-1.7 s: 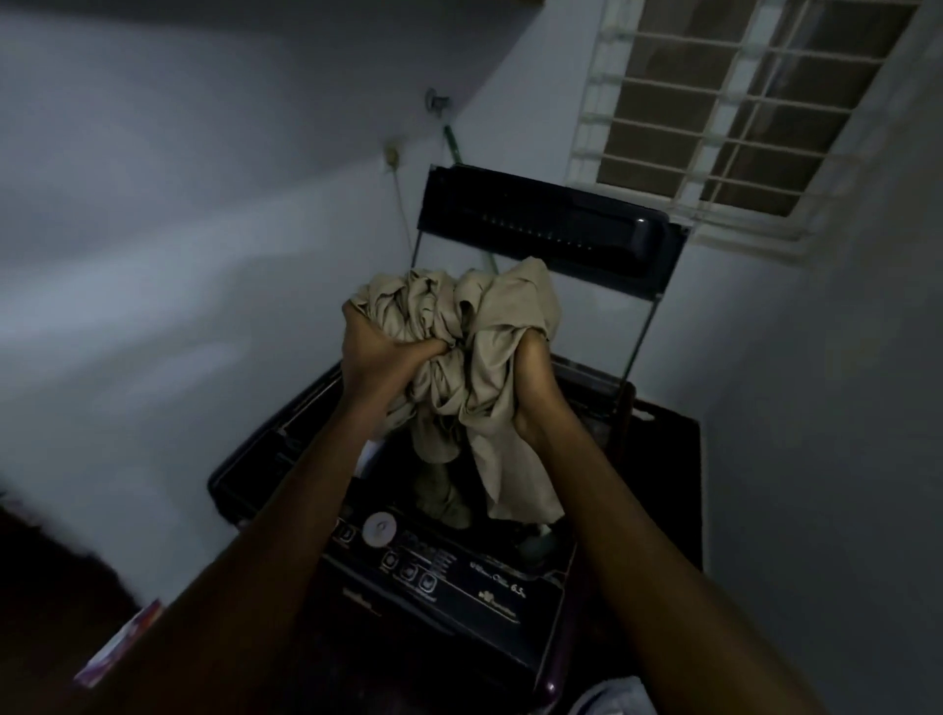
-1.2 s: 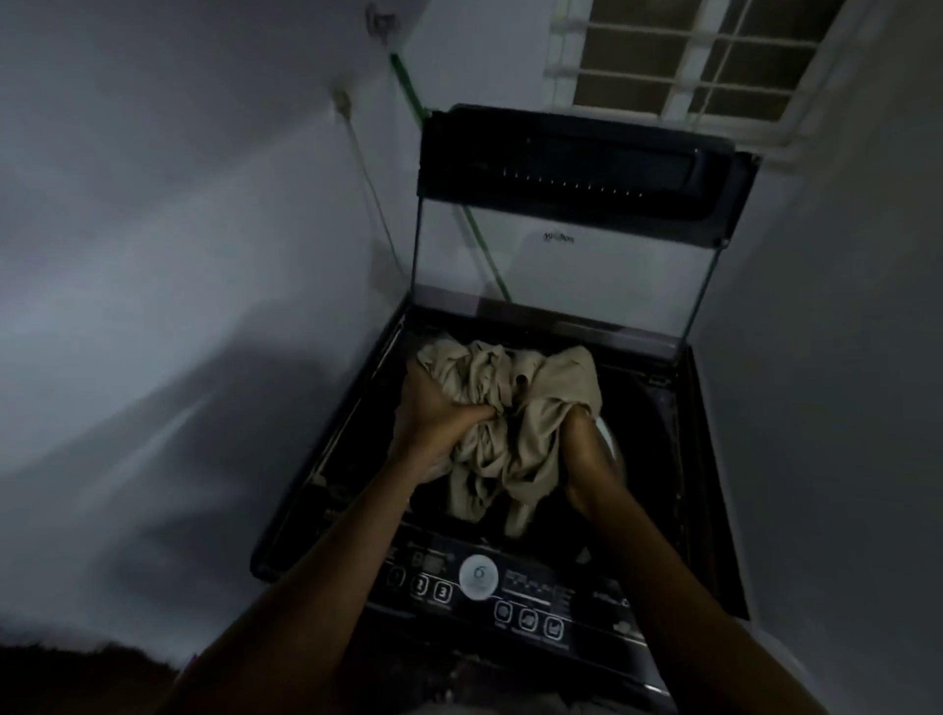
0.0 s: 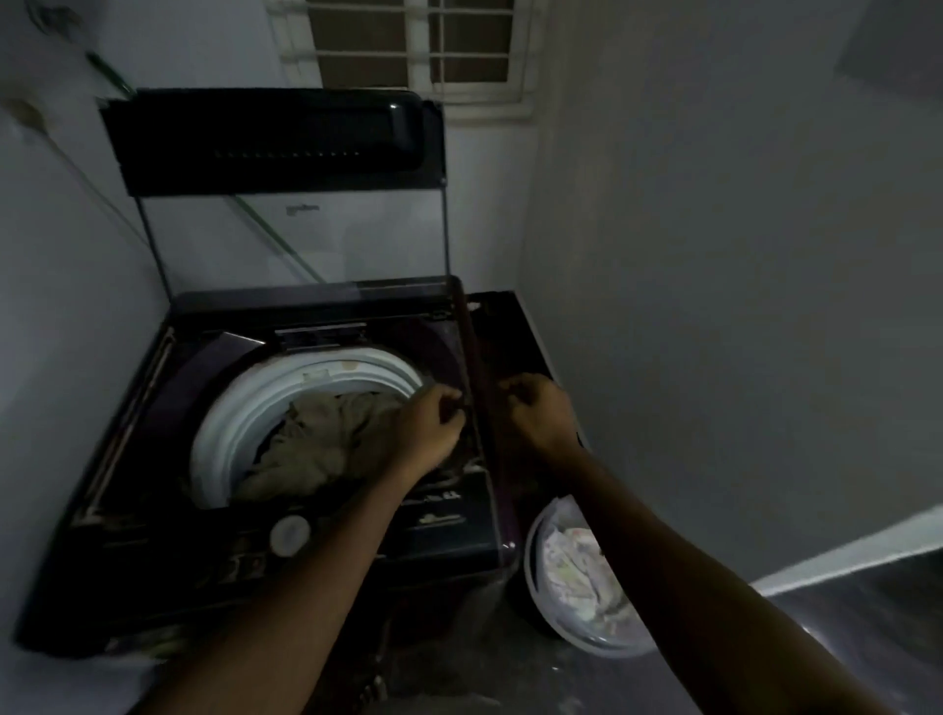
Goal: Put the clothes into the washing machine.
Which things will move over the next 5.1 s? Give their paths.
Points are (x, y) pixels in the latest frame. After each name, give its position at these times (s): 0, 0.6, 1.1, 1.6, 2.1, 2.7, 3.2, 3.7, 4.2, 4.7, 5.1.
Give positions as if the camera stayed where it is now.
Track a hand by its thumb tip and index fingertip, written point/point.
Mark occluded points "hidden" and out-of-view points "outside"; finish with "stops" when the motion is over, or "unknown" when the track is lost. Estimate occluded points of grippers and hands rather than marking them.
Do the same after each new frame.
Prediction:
pink and white patterned cloth: (586, 578) (586, 578) (586, 578) (586, 578) (587, 572) (627, 547) (707, 485) (715, 478) (733, 460) (739, 446) (785, 434)
left hand: (460, 409)/(460, 397) (637, 507)/(621, 468) (635, 524)/(621, 492) (609, 570)/(597, 542) (588, 576)/(573, 550) (625, 544)/(594, 516) (686, 428)/(665, 414) (714, 443)/(646, 398) (680, 346)/(672, 315) (654, 374)/(638, 332) (780, 400)/(724, 304)
right hand: (513, 403)/(501, 391) (696, 495)/(668, 480) (689, 516)/(673, 509) (634, 568)/(631, 558) (595, 582)/(599, 568) (630, 519)/(623, 512) (702, 456)/(714, 419) (742, 383)/(739, 383) (760, 362)/(744, 321) (749, 388)/(748, 383) (785, 305)/(774, 318)

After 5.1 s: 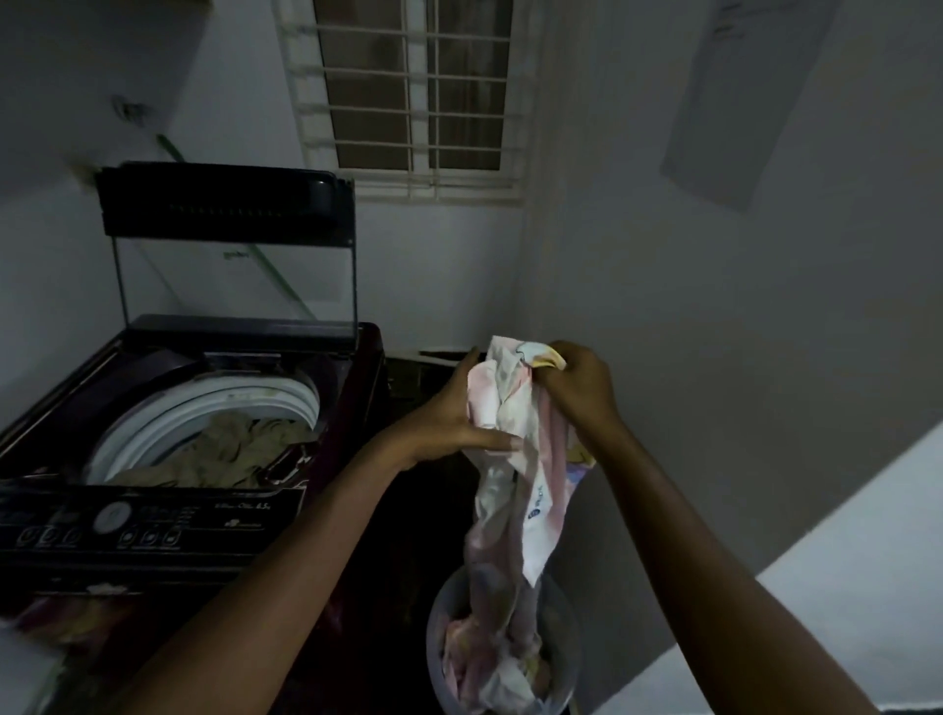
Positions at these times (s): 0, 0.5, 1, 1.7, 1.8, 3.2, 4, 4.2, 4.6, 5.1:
pink and white patterned cloth: (516, 479) (481, 424) (478, 423) (478, 431) (472, 424) (461, 403) (508, 384) (493, 406) (452, 422) (463, 383)
left hand: (516, 447)/(499, 357) (482, 321)/(455, 308) (430, 341)/(405, 331) (469, 348)/(421, 322) (459, 328)/(412, 313) (442, 337)/(384, 309) (451, 352)/(382, 313) (482, 354)/(415, 300) (483, 366)/(402, 308) (437, 284)/(412, 283)
right hand: (532, 360)/(534, 373) (516, 404)/(538, 354) (560, 425)/(550, 415) (473, 348)/(454, 321) (484, 384)/(478, 330) (490, 323)/(461, 325) (581, 314)/(563, 316) (514, 312)/(489, 337) (505, 313)/(450, 337) (453, 447)/(473, 423)

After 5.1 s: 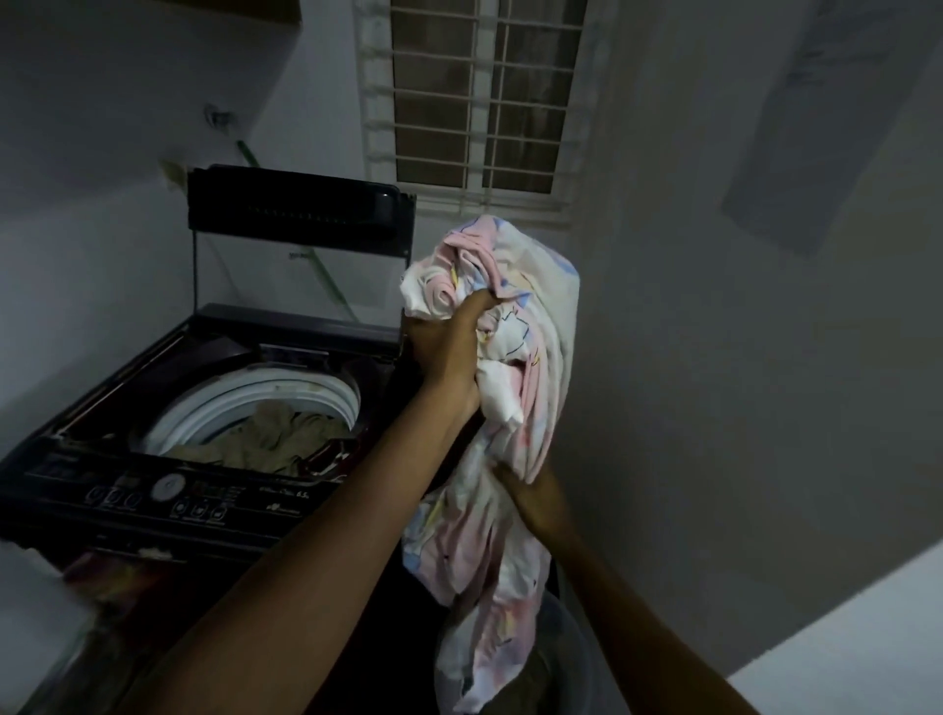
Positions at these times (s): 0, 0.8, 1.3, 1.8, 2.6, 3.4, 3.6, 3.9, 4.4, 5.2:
pink and white patterned cloth: (508, 398) (541, 429) (504, 440) (508, 408) (524, 425) (526, 349) (515, 376) (515, 388) (400, 331) (255, 347)
left hand: (496, 301)/(470, 297) (537, 427)/(454, 323) (534, 367)/(446, 300) (483, 302)/(420, 292) (535, 389)/(439, 318) (492, 308)/(420, 298) (493, 333)/(403, 304) (493, 365)/(402, 316) (380, 318)/(303, 261) (208, 306)/(132, 276)
right hand: (491, 459)/(510, 439) (542, 426)/(523, 387) (546, 331)/(506, 333) (518, 451)/(526, 430) (564, 316)/(513, 352) (504, 444)/(557, 427) (563, 440)/(564, 453) (559, 347)/(545, 356) (387, 269)/(384, 289) (219, 277)/(239, 288)

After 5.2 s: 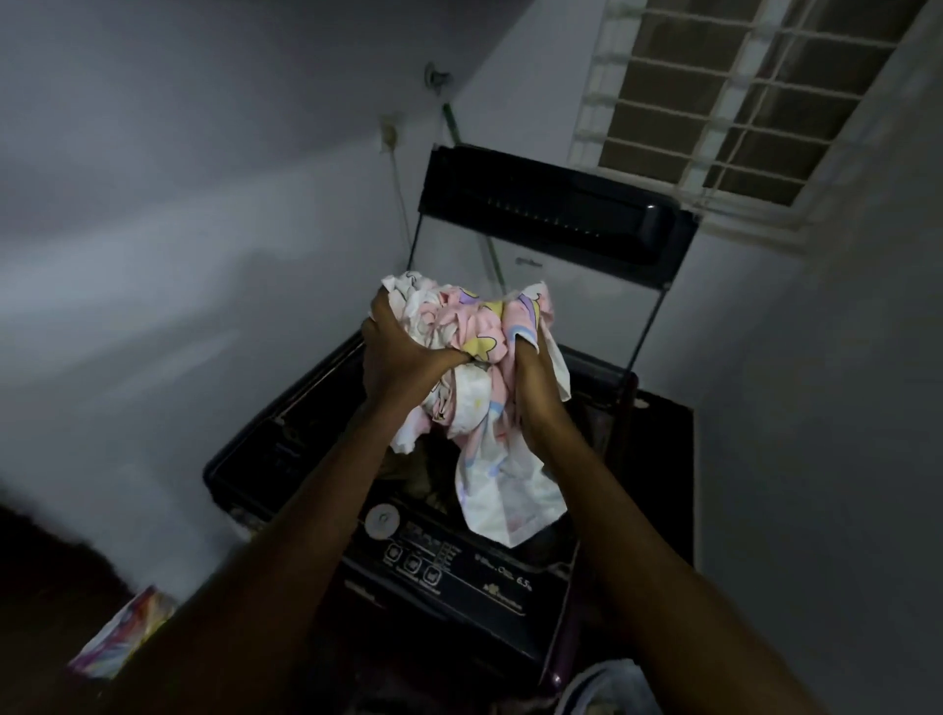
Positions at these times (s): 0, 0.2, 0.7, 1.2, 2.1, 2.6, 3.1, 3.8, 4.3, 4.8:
pink and white patterned cloth: (483, 376) (454, 376) (461, 444) (458, 451) (480, 470) (472, 454) (449, 444) stops
left hand: (483, 348)/(398, 287) (445, 347)/(376, 297) (459, 416)/(415, 369) (427, 419)/(434, 387) (449, 455)/(451, 441) (446, 442)/(452, 419) (507, 458)/(515, 421) (686, 687)/(682, 620) outside/(681, 676) outside
right hand: (503, 315)/(498, 316) (478, 310)/(461, 330) (480, 413)/(495, 416) (462, 434)/(487, 421) (459, 448)/(475, 432) (463, 449)/(485, 427) (549, 483)/(566, 440) (725, 711)/(740, 663) outside outside

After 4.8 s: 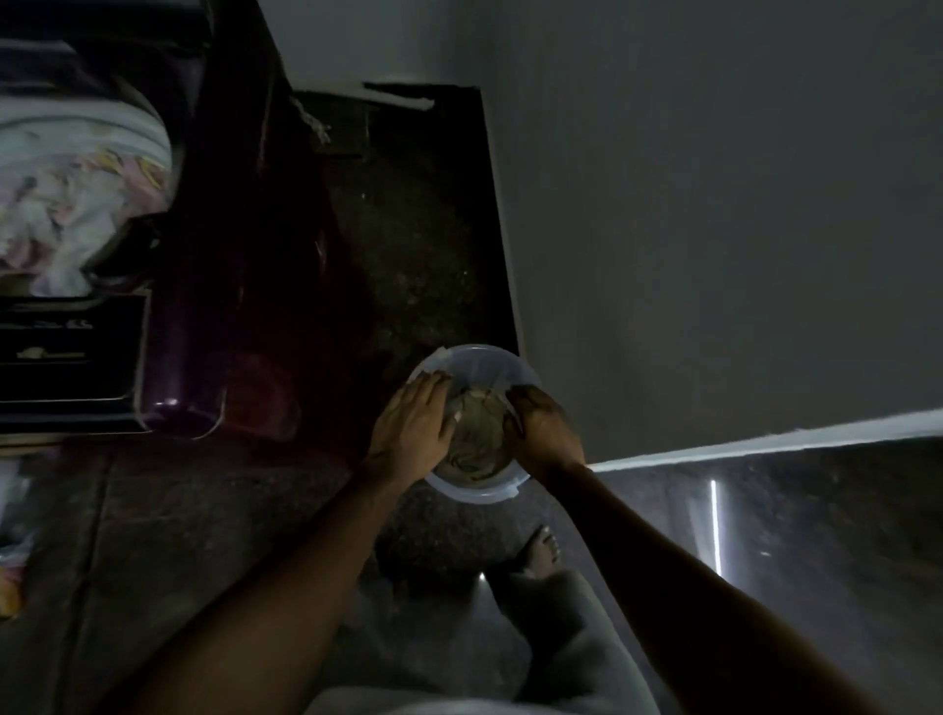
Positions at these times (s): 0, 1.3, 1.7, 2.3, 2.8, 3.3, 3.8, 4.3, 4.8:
khaki garment: (477, 435) (474, 430) (495, 408) (497, 400) (487, 403) (475, 303) (503, 291) (472, 216) (413, 182)
left hand: (455, 418)/(444, 380) (464, 414)/(463, 398) (485, 379)/(490, 377) (552, 245)/(558, 257) (538, 245)/(487, 161) outside outside/(435, 7) outside outside

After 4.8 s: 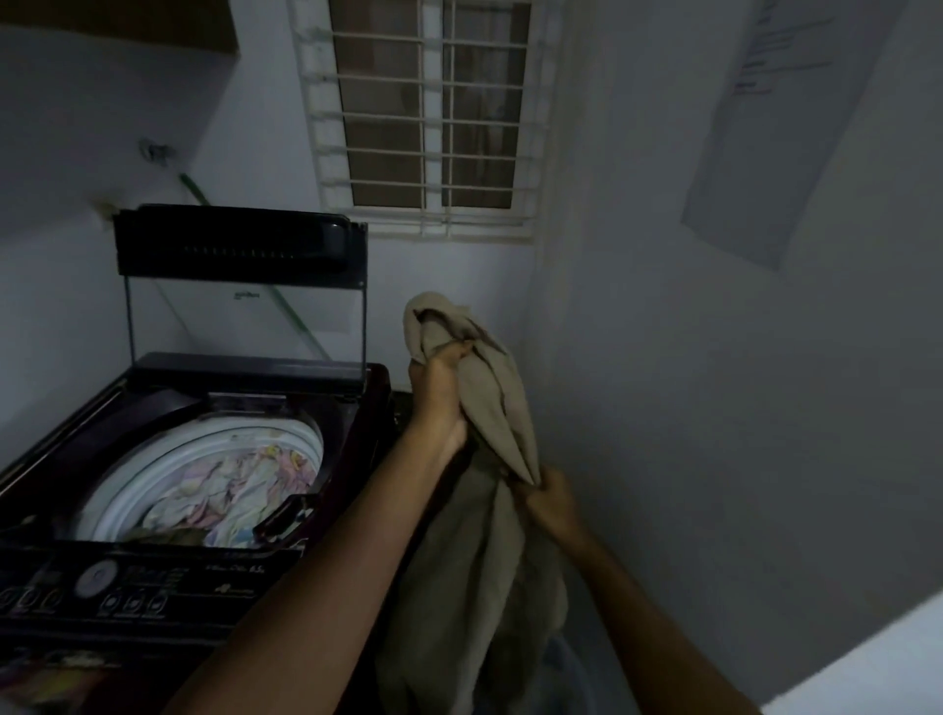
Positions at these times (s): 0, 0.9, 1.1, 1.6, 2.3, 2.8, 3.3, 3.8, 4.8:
khaki garment: (479, 494) (504, 473) (490, 452) (534, 482) (494, 435) (469, 440) (526, 421) (496, 432) (501, 407)
left hand: (469, 349)/(465, 341) (507, 350)/(462, 312) (505, 325)/(480, 320) (486, 398)/(449, 350) (503, 348)/(447, 325) (426, 335)/(396, 331) (505, 404)/(437, 329) (513, 415)/(420, 326) (455, 392)/(395, 351)
right hand: (506, 481)/(509, 461) (513, 356)/(512, 312) (488, 465)/(515, 409) (571, 379)/(556, 377) (512, 338)/(503, 312) (532, 451)/(521, 444) (533, 348)/(514, 347) (501, 325)/(491, 317) (593, 399)/(579, 390)

